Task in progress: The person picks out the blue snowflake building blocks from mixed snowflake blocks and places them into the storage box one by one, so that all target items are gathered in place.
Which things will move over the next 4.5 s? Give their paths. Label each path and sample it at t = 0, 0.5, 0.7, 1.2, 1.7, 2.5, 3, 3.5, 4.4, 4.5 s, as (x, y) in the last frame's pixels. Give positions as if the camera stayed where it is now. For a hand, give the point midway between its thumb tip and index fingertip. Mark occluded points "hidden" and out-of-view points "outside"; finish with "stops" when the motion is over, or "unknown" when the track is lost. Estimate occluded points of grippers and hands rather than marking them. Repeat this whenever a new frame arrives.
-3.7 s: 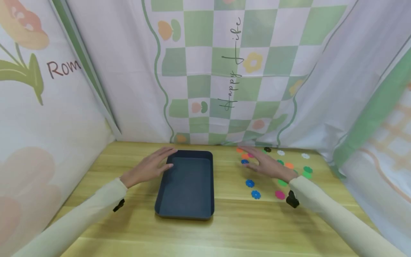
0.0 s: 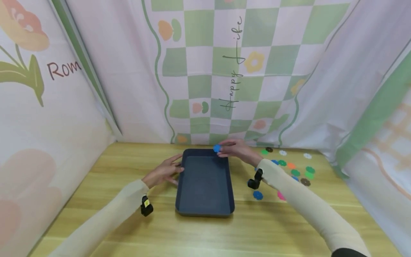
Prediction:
blue snowflake block: (217, 148) (199, 156) (194, 160) stops
right hand: (228, 147) (210, 154) (205, 158) (202, 156) (220, 144) (258, 150) (268, 164) (266, 168) stops

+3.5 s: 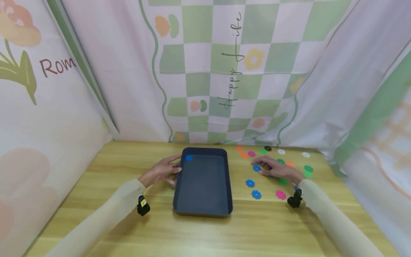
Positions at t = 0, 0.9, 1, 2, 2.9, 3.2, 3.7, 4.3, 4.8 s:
blue snowflake block: (256, 168) (255, 167) (257, 167) (240, 150) (208, 152) (206, 154) (196, 163) (191, 167) (192, 168)
right hand: (264, 167) (263, 169) (264, 169) (247, 148) (218, 151) (215, 155) (209, 162) (203, 168) (205, 162)

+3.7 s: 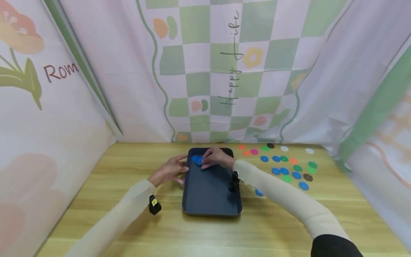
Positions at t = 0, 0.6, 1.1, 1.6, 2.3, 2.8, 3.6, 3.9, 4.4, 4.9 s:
blue snowflake block: (265, 158) (265, 158) (265, 158) (265, 158) (265, 158) (265, 158) (265, 158) (265, 160) (265, 160) (256, 153)
right hand: (211, 161) (205, 167) (208, 161) (230, 145) (268, 145) (274, 158) (272, 161) (273, 161) (272, 160) (265, 153)

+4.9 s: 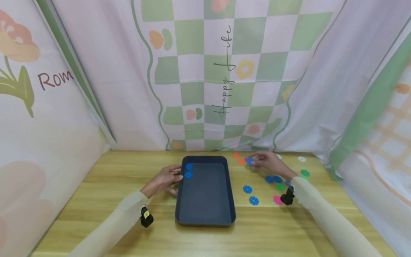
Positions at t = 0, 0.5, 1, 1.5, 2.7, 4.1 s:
blue snowflake block: (250, 161) (236, 158) (218, 157) (198, 175) (187, 183) (187, 183)
right hand: (258, 160) (246, 155) (229, 155) (208, 172) (210, 168) (254, 182)

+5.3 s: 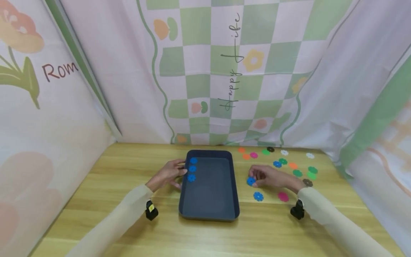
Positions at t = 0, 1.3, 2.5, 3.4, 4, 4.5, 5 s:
blue snowflake block: (251, 181) (229, 155) (192, 189) stops
right hand: (260, 182) (241, 155) (203, 187) (209, 180) (245, 170) (266, 189) (266, 197)

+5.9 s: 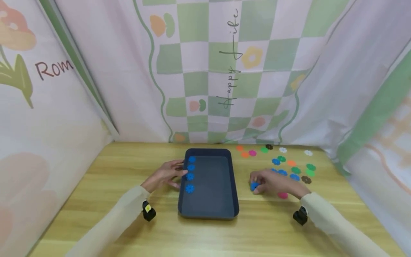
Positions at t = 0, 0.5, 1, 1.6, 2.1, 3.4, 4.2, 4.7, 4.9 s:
blue snowflake block: (254, 186) (240, 169) (210, 175) (191, 197) (187, 202) stops
right hand: (260, 188) (247, 168) (220, 173) (202, 193) (199, 195) (260, 150) (285, 162) (283, 162) (279, 158)

